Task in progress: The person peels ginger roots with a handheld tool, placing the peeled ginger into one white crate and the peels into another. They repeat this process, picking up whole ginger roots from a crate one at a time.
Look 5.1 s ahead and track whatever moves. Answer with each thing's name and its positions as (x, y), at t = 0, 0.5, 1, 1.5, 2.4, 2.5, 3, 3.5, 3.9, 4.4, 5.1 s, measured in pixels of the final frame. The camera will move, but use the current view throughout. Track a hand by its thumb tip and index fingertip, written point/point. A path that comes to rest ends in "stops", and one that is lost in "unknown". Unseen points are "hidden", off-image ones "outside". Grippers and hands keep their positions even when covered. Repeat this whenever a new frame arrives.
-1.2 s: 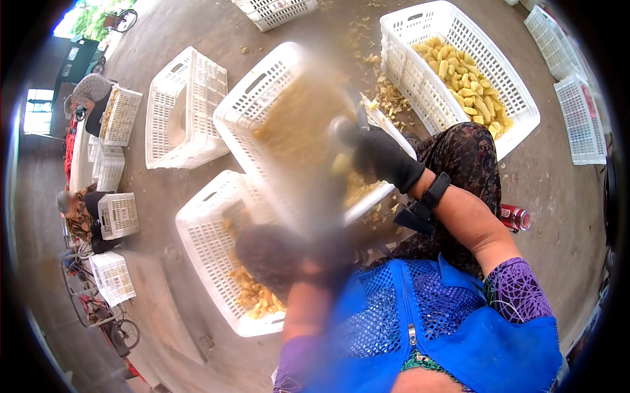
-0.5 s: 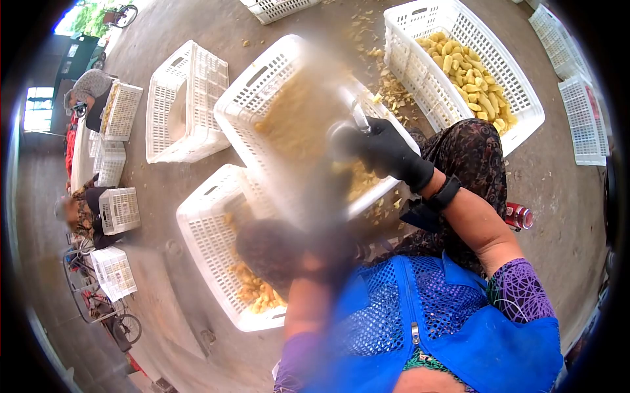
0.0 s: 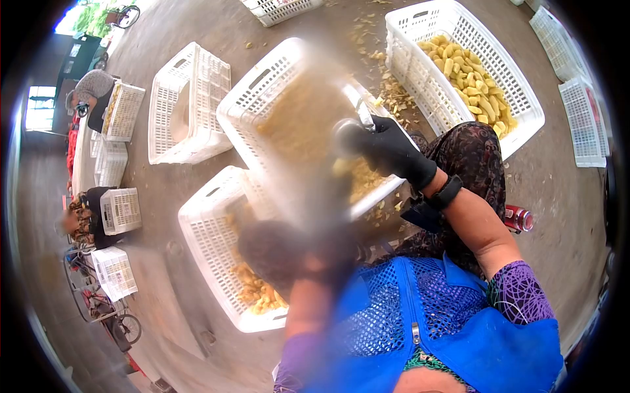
metal peeling tool with curved blade: (356, 123) (353, 155) (350, 153) (348, 143) (348, 171) (349, 170) (338, 160) (356, 135) (358, 124) (361, 113) (366, 98)
yellow ginger root: (342, 166) (329, 166) (321, 168) (318, 177) (312, 169) (313, 169) (312, 177) (310, 165) (327, 160) (327, 155) (328, 149)
left hand: (323, 171)/(325, 164) (320, 172)/(321, 162) (325, 175)/(321, 163) (316, 175)/(315, 163) (321, 184)/(318, 169) (321, 185)/(318, 170) (328, 199)/(324, 183) (328, 183)/(324, 169) (331, 171)/(326, 158) (347, 183)/(347, 175) (347, 197)/(343, 183)
right hand: (356, 125)/(351, 128) (343, 161)/(357, 149) (350, 155)/(359, 147) (346, 148)/(352, 143) (345, 179)/(350, 167) (347, 174)/(352, 164) (358, 149)/(357, 148) (350, 141)/(352, 145) (351, 145)/(351, 148) (343, 142)/(339, 144) (361, 118)/(354, 120)

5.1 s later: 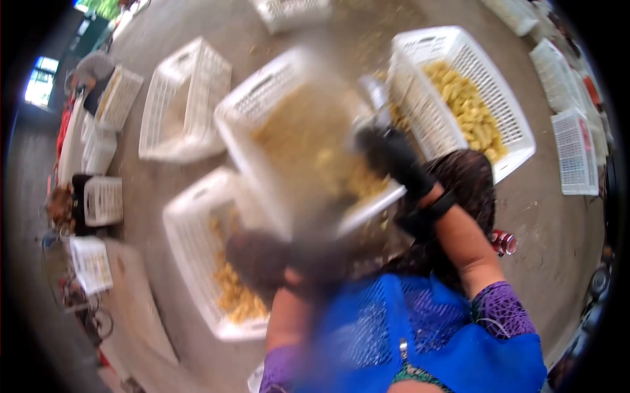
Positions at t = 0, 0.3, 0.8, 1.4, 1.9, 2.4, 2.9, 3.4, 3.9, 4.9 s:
metal peeling tool with curved blade: (372, 116) (356, 157) (347, 182) (340, 176) (353, 159) (350, 178) (345, 183) (347, 187) (347, 190) (355, 169)
yellow ginger root: (328, 162) (319, 166) (319, 165) (326, 167) (308, 171) (315, 175) (311, 177) (310, 180) (315, 186) (312, 177)
left hand: (343, 211)/(340, 197) (346, 207)/(344, 197) (349, 210)/(347, 199) (331, 207)/(328, 199) (338, 202)/(331, 188) (342, 215)/(331, 194) (347, 225)/(334, 195) (349, 229)/(331, 193) (356, 236)/(331, 195) (353, 217)/(323, 168)
right hand: (365, 135)/(358, 137) (353, 162)/(356, 155) (345, 185)/(356, 174) (357, 162)/(353, 161) (350, 160)/(355, 158) (346, 186)/(351, 188) (340, 189)/(345, 191) (345, 194)/(351, 196) (343, 196)/(346, 196) (352, 191)/(349, 187)

